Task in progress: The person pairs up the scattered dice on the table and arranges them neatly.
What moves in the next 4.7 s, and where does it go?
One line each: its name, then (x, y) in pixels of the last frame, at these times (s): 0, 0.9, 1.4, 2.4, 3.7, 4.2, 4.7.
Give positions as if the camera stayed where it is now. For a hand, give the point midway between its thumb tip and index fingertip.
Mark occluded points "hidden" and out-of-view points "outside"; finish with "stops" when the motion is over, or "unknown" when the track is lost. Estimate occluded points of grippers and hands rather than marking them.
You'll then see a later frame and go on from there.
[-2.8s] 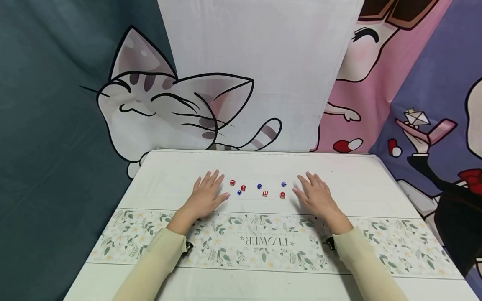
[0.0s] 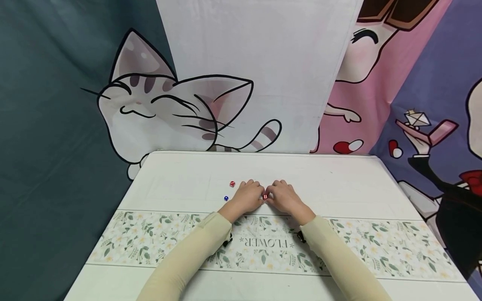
red die: (265, 196) (262, 206) (260, 213) (257, 223) (257, 227) stops
left hand: (263, 199) (258, 208) (255, 214) (255, 225) (256, 230) stops
right hand: (266, 199) (262, 210) (260, 216) (259, 225) (272, 206) (281, 199) (282, 200)

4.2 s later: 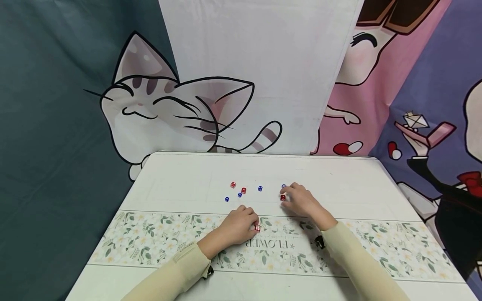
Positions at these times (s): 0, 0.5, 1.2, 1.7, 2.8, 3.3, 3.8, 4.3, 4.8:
red die: (283, 197) (283, 198) (281, 200) (276, 206) (268, 217) (266, 222) (263, 225) stops
right hand: (281, 199) (283, 201) (280, 204) (275, 210) (267, 221) (265, 226) (262, 229) stops

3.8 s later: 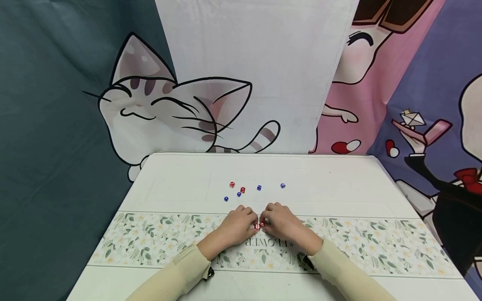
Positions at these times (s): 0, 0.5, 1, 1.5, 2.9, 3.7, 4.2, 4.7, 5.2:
blue die: (259, 187) (259, 187) (259, 187) (259, 187) (259, 187) (260, 194) (260, 201) (259, 207) (258, 212)
left hand: (256, 230) (256, 230) (256, 230) (256, 230) (257, 187) (258, 195) (259, 203) (257, 208) (256, 213)

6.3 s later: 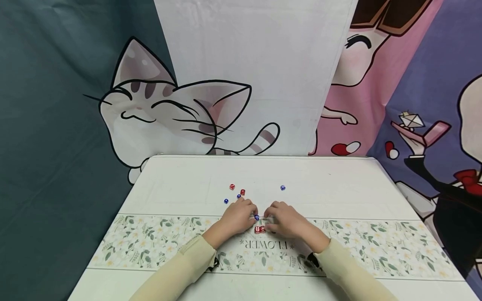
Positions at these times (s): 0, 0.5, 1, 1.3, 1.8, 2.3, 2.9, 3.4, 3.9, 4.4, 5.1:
blue die: (282, 187) (282, 187) (282, 187) (282, 187) (283, 188) (283, 189) (278, 195) (274, 202) (270, 207) (267, 212) (263, 216)
right hand: (265, 224) (277, 199) (282, 191) (283, 190) (283, 190) (283, 191) (279, 197) (274, 204) (270, 211) (267, 215) (262, 219)

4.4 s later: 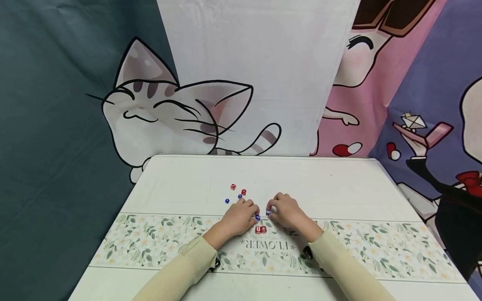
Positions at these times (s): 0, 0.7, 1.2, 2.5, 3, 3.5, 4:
left hand: (257, 220) (257, 220) (257, 219) (253, 212) (232, 197) (224, 202) (226, 204)

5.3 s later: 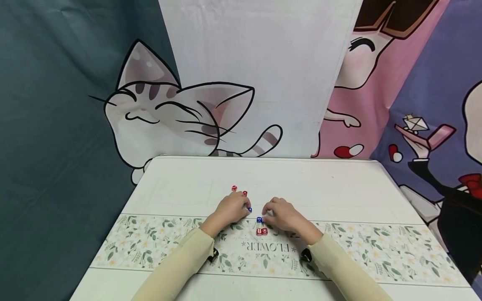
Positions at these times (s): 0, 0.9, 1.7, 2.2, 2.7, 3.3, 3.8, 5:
small blue die: (250, 209) (263, 209) (263, 210) (266, 210) (269, 212) (268, 212) (266, 212) (263, 211)
small blue die: hidden hidden hidden hidden (241, 198) (244, 201) (250, 205) (259, 210)
left hand: (248, 212) (260, 213) (257, 211) (241, 199) (240, 199) (242, 203) (248, 208) (256, 213)

